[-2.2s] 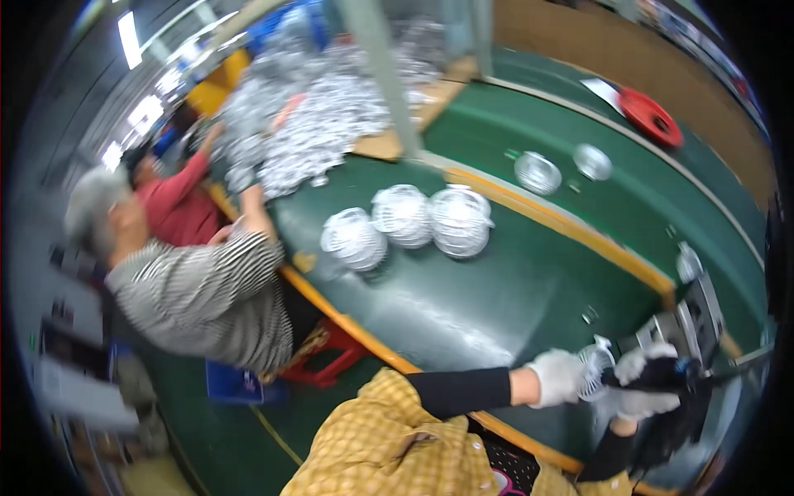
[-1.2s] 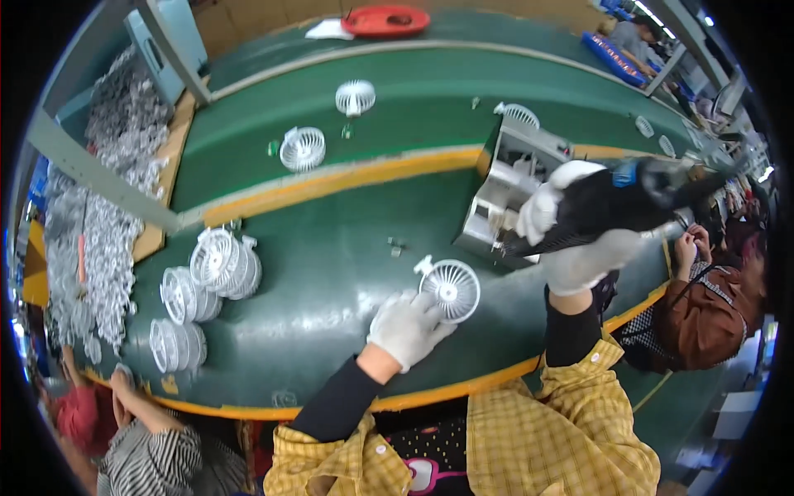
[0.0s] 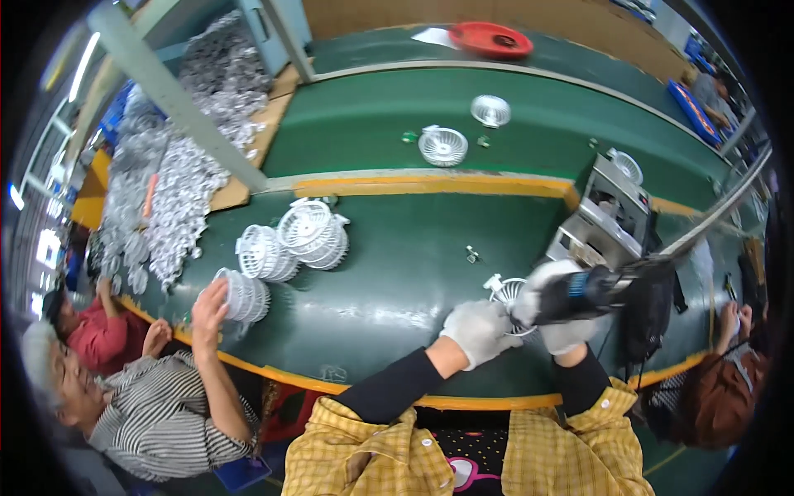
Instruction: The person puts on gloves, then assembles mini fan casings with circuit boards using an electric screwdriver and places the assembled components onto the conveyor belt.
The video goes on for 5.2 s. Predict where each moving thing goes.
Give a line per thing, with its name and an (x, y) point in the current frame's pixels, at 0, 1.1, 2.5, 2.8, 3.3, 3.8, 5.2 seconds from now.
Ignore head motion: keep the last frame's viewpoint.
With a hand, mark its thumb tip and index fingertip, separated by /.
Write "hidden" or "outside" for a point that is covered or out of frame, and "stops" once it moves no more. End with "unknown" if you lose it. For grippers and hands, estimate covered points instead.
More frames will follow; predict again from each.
black electric screwdriver: (573, 295) (647, 216) (660, 224) (661, 243) (594, 272) (686, 247) (666, 234)
white round fan casing: (512, 305) (481, 148) stops
white round fan casing: (306, 227) (517, 298) (524, 296) (527, 299) (521, 300) (493, 240) (439, 175)
left hand: (512, 338)/(501, 324) (493, 340)/(489, 318) (504, 339)/(501, 314) (508, 342)/(500, 330) (516, 343)/(507, 327) (489, 292)/(478, 275) (507, 343)/(492, 330)
right hand: (584, 309)/(546, 282) (676, 233)/(616, 196) (691, 252)/(623, 194) (705, 268)/(621, 211) (557, 314)/(546, 250) (729, 294)/(647, 204) (699, 276)/(630, 205)

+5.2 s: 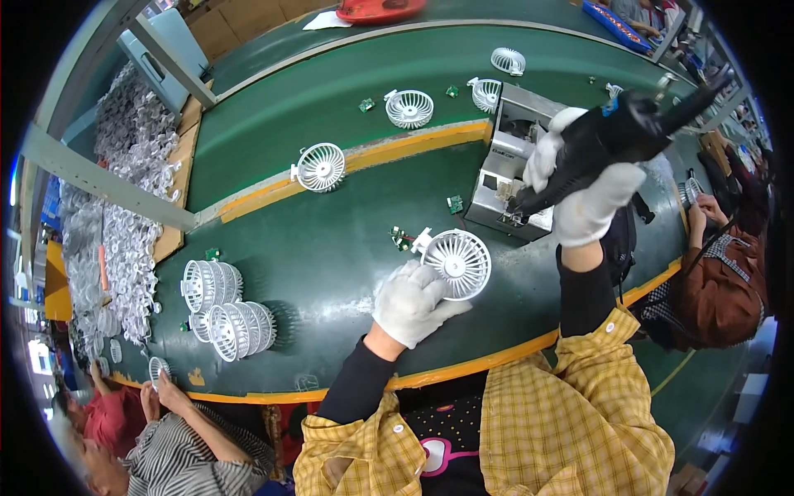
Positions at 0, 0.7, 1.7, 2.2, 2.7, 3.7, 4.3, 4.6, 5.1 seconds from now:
black electric screwdriver: (595, 149) (515, 223) (585, 148) (539, 202) (514, 202) (503, 232) (611, 190) (603, 175) (518, 242)
white round fan casing: (455, 264) (453, 268) (287, 147) stops
white round fan casing: hidden hidden (458, 269) (457, 267) (460, 266) (454, 271) (406, 228) (295, 145) (295, 145)
left hand: (463, 306)/(443, 298) (466, 306)/(449, 294) (379, 195)/(372, 170) (455, 305)/(441, 294) (458, 306)/(442, 294) (462, 305)/(447, 291) (415, 262)/(402, 249) (447, 293)/(443, 274) (458, 303)/(445, 293)
right hand: (649, 188)/(546, 129) (554, 223)/(452, 218) (634, 178)/(546, 127) (588, 216)/(486, 190) (527, 219)/(467, 205) (537, 212)/(450, 225) (671, 246)/(547, 165) (635, 216)/(555, 150) (541, 228)/(474, 230)

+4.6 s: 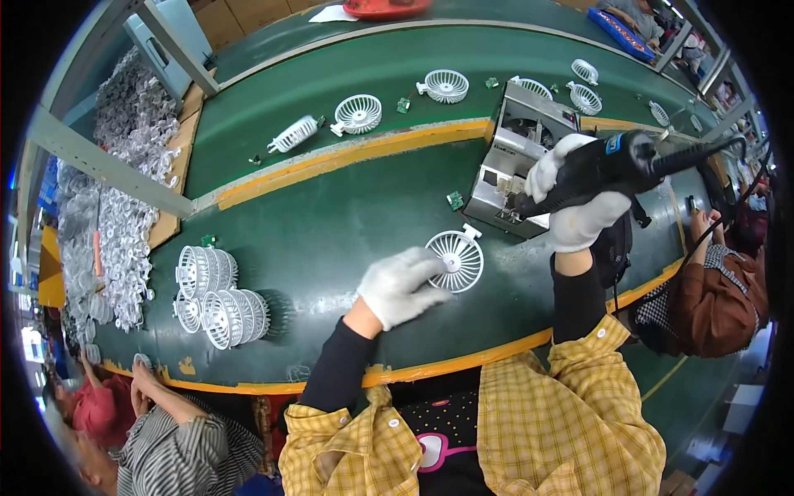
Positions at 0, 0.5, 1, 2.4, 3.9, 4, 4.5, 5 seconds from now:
black electric screwdriver: (598, 171) (513, 235) (546, 209) (594, 193) (578, 177) (568, 177) (601, 182) (576, 157)
white round fan casing: (453, 260) (449, 261) (458, 259) (349, 197) (290, 120) stops
white round fan casing: (220, 319) (220, 319) (220, 319) (220, 319) (458, 267) (459, 267) (455, 258) (457, 258)
left hand: (440, 287)/(437, 268) (451, 298)/(438, 288) (460, 302)/(457, 278) (379, 244)/(362, 221) (452, 312)/(443, 299) (454, 313)/(443, 299) (459, 309)/(440, 299) (462, 305)/(448, 294)
right hand: (630, 211)/(551, 147) (536, 221)/(469, 224) (597, 215)/(499, 197) (608, 204)/(546, 153) (493, 192)/(510, 162) (485, 197)/(502, 166) (514, 197)/(525, 177) (526, 166)/(535, 148)

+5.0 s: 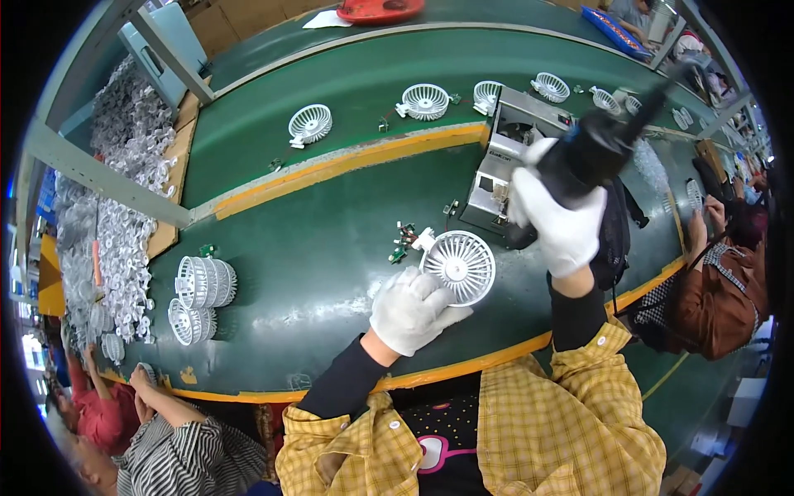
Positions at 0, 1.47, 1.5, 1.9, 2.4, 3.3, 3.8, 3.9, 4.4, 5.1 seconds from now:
black electric screwdriver: (577, 165) (592, 164) (599, 174) (612, 165) (600, 168) (525, 185) (600, 182) (604, 155) (596, 208) (563, 237)
white round fan casing: (457, 268) (272, 150) stops
right hand: (527, 174)/(536, 156) (526, 168)/(538, 149) (529, 176)/(542, 154) (541, 161)/(550, 142) (539, 164)/(544, 161) (459, 207)/(470, 184) (520, 178)/(529, 165) (542, 148)/(550, 141) (508, 219)/(519, 196) (479, 251)/(497, 232)

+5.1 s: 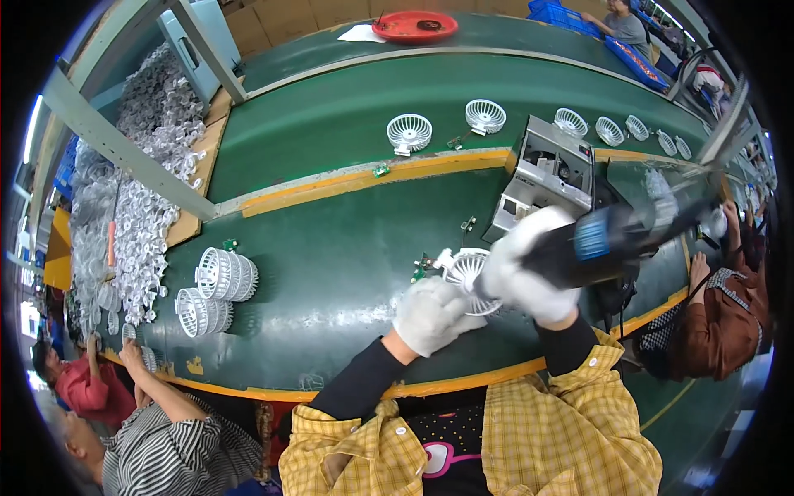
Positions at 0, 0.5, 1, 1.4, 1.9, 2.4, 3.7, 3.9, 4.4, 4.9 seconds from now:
black electric screwdriver: (583, 250) (599, 190) (538, 217) (615, 198) (584, 225) (514, 241) (533, 242) (553, 238) (606, 207) (498, 247)
white round fan casing: (473, 280) (332, 162) stops
white round fan casing: hidden (473, 284) (477, 285) (474, 283) (477, 282) (473, 288) (403, 147) stops
white round fan casing: hidden hidden hidden hidden hidden hidden (476, 280) (479, 279) (481, 277) (469, 241)
right hand: (510, 260)/(527, 243) (546, 193)/(558, 179) (488, 234)/(501, 215) (558, 190)/(568, 178) (518, 230)/(531, 211) (460, 271)/(468, 250) (483, 252)/(497, 234) (499, 246)/(510, 227) (550, 203)/(559, 193) (454, 264)/(461, 248)

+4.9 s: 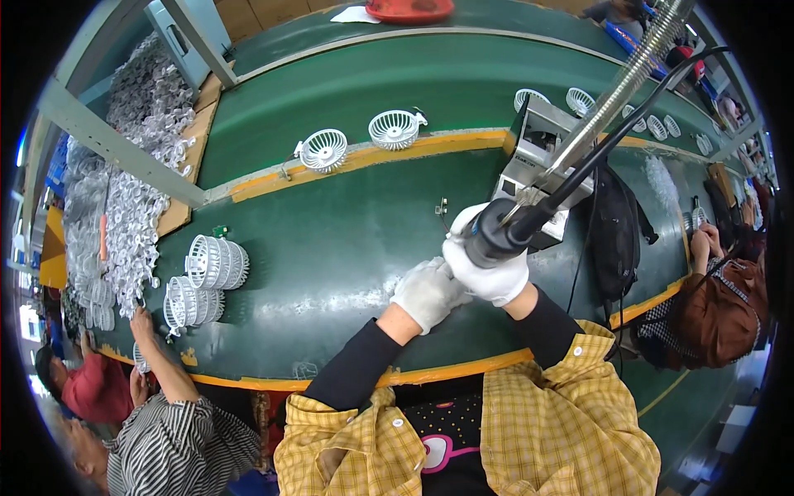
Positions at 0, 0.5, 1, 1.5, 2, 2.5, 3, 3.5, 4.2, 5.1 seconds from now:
black electric screwdriver: (494, 233) (587, 257) (536, 284) (541, 266) (537, 242) (586, 225) (582, 151) (623, 186) (562, 184) (640, 190)
white round fan casing: (393, 129) (393, 129) (393, 129) (411, 118) (438, 100) stops
white round fan casing: (464, 227) (450, 191) (496, 103) stops
stack of white fan casings: (217, 263) (217, 263) (217, 263) (217, 263) (217, 263) (270, 246) (474, 257) (464, 264) (476, 266) (478, 260)
left hand: (471, 298)/(461, 285) (446, 229)/(443, 214) (417, 157)/(411, 163) (413, 162)/(400, 138) (289, 239)/(256, 206) (281, 274)/(258, 218) (479, 301)/(480, 241) (468, 310)/(458, 285) (476, 307)/(460, 298) (483, 302)/(462, 295)
right hand: (448, 249)/(456, 233) (539, 313)/(537, 277) (493, 325)/(491, 299) (496, 311)/(497, 283) (509, 269)/(504, 241) (544, 240)/(549, 218) (542, 147)/(552, 137) (563, 187)/(577, 168) (494, 204)/(509, 179) (571, 190)/(583, 164)

